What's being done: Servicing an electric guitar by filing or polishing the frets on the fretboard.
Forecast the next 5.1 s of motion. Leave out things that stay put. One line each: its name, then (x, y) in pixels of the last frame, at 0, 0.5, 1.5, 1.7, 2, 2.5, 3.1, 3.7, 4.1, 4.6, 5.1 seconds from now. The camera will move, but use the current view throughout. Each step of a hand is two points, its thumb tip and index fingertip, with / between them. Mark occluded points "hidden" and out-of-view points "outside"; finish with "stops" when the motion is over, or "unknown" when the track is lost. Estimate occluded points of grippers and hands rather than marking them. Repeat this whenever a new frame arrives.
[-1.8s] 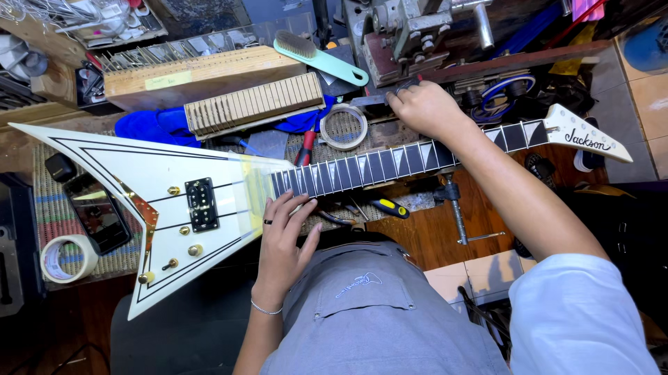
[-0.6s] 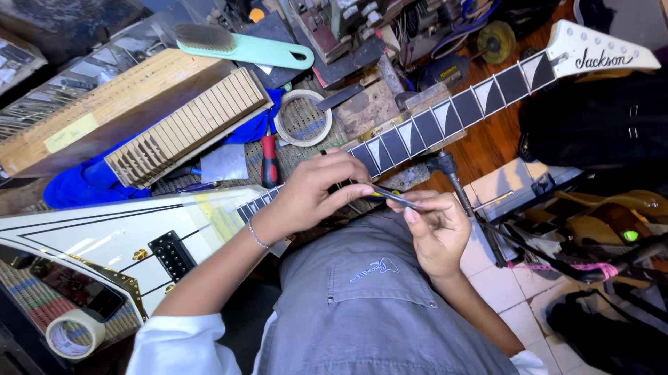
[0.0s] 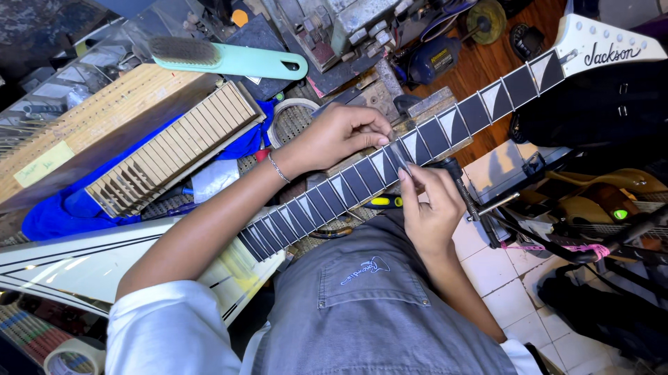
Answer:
thin metal scraper blade: (400, 156) (393, 151) (393, 147) (390, 150) (391, 149) (390, 150) (392, 145) (397, 143) (389, 149) (389, 146) (393, 143)
left hand: (388, 143)/(392, 136) (384, 137)/(387, 134) (386, 134)/(388, 132) (384, 137)/(386, 135) (386, 135)/(387, 135) stops
right hand: (404, 170)/(405, 166) (400, 160)/(399, 160) (401, 158)/(397, 159) (398, 161)/(396, 161) (399, 158)/(396, 160) stops

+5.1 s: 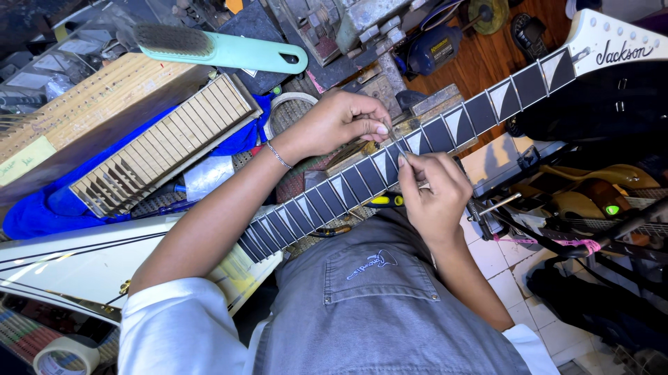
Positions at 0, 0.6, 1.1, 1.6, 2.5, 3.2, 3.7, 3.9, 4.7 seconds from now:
thin metal scraper blade: (397, 144) (393, 151) (393, 154) (401, 149) (397, 147) (402, 152) (404, 148) (402, 152) (460, 163)
right hand: (406, 156)/(402, 159) (403, 164)/(399, 165) (404, 166)/(400, 167) (412, 160)/(408, 164) (407, 162)/(403, 163) (409, 165)/(407, 169) (413, 162)/(410, 164) (411, 164)/(409, 165) (462, 179)/(461, 180)

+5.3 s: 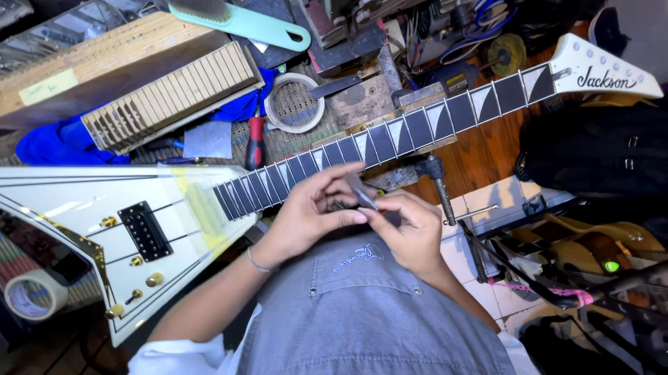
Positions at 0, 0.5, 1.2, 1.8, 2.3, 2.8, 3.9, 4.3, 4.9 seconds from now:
thin metal scraper blade: (360, 192) (385, 232) (426, 252) (422, 251) (379, 241) (331, 238) (318, 177) stops
left hand: (372, 222)/(366, 159) (353, 231)/(346, 211) (414, 248)/(393, 218) (395, 244)/(377, 221) (358, 243)/(335, 206) (321, 235)/(321, 223) (313, 167)/(315, 167) (310, 166)/(312, 164) (309, 166)/(310, 165)
right hand: (361, 209)/(369, 206) (398, 246)/(404, 248) (443, 262)/(448, 270) (441, 263)/(447, 271) (394, 251)/(400, 256) (338, 243)/(343, 247) (324, 191)/(329, 197) stops

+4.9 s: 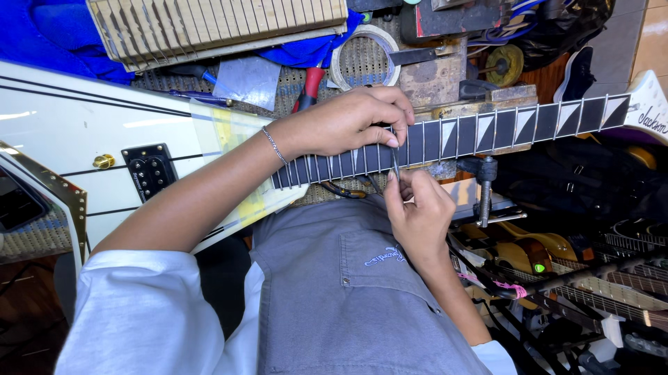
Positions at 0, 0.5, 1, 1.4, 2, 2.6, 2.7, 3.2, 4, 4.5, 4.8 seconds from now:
thin metal scraper blade: (395, 157) (394, 159) (421, 154) (447, 169) (422, 195) (419, 189) (425, 191) (407, 171) (393, 166) stops
left hand: (401, 146)/(398, 144) (400, 147)/(394, 146) (406, 139)/(406, 133) (405, 128)/(400, 129) (429, 179)/(422, 175) (417, 182)/(414, 182) (422, 182)/(419, 183) (403, 164)/(405, 151) (392, 154)/(389, 156) (390, 153)/(383, 155) (390, 151)/(384, 155)
right hand: (393, 173)/(396, 182) (394, 172)/(396, 182) (414, 175)/(412, 175) (446, 176)/(435, 191) (418, 186)/(410, 211) (419, 193)/(414, 196) (435, 193)/(420, 200) (406, 182)/(408, 183) (391, 176)/(393, 178) (387, 178)/(387, 182) (388, 176)/(388, 181)

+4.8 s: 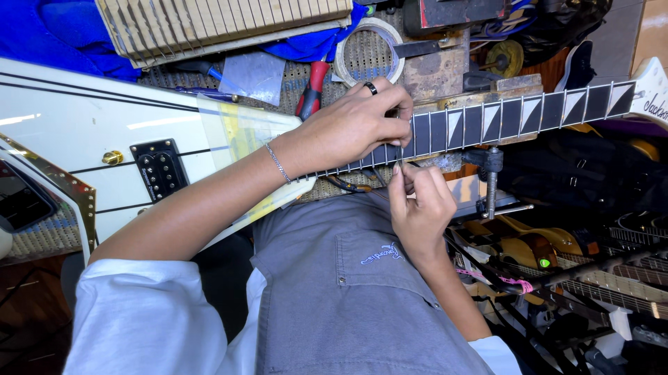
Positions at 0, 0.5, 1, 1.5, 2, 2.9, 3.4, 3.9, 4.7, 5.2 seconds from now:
thin metal scraper blade: (402, 155) (405, 160) (398, 170) (401, 169) (404, 168) (408, 165) (432, 174) (452, 168) (436, 167) (427, 133)
left hand: (401, 140)/(395, 144) (404, 144)/(398, 146) (398, 156)/(399, 153) (402, 153)/(396, 153) (407, 150)/(397, 152) (408, 144)/(401, 147) (431, 189)/(431, 170) (420, 116)/(414, 125) (410, 117)/(413, 95) (430, 119)/(442, 116)
right hand: (399, 166)/(399, 171) (404, 173)/(405, 178) (396, 184)/(397, 188) (399, 182)/(400, 185) (403, 182)/(406, 184) (406, 182)/(407, 184) (425, 192)/(428, 193) (445, 185)/(444, 190) (433, 182)/(435, 180) (423, 151)/(431, 146)

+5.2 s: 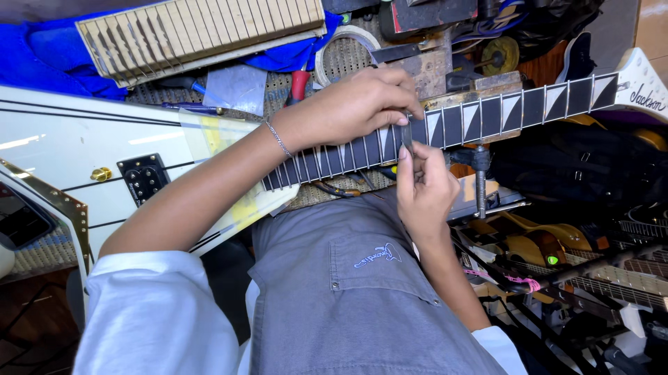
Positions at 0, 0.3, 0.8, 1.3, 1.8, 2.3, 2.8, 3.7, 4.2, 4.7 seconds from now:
left hand: (407, 122)/(419, 118) (405, 112)/(405, 117) (409, 109)/(399, 114) (410, 109)/(399, 117) (412, 110)/(401, 115) (411, 109)/(396, 114) (411, 109)/(399, 114) (412, 110)/(403, 115) (414, 111)/(404, 114) (414, 110)/(408, 112)
right hand: (404, 153)/(412, 148) (401, 153)/(407, 147) (406, 148)/(406, 148) (406, 147)/(406, 151) (406, 146)/(406, 152) (408, 145)/(406, 149) (410, 144)/(409, 145) (410, 146)/(407, 150) (413, 150)/(426, 129) (414, 150)/(419, 132)

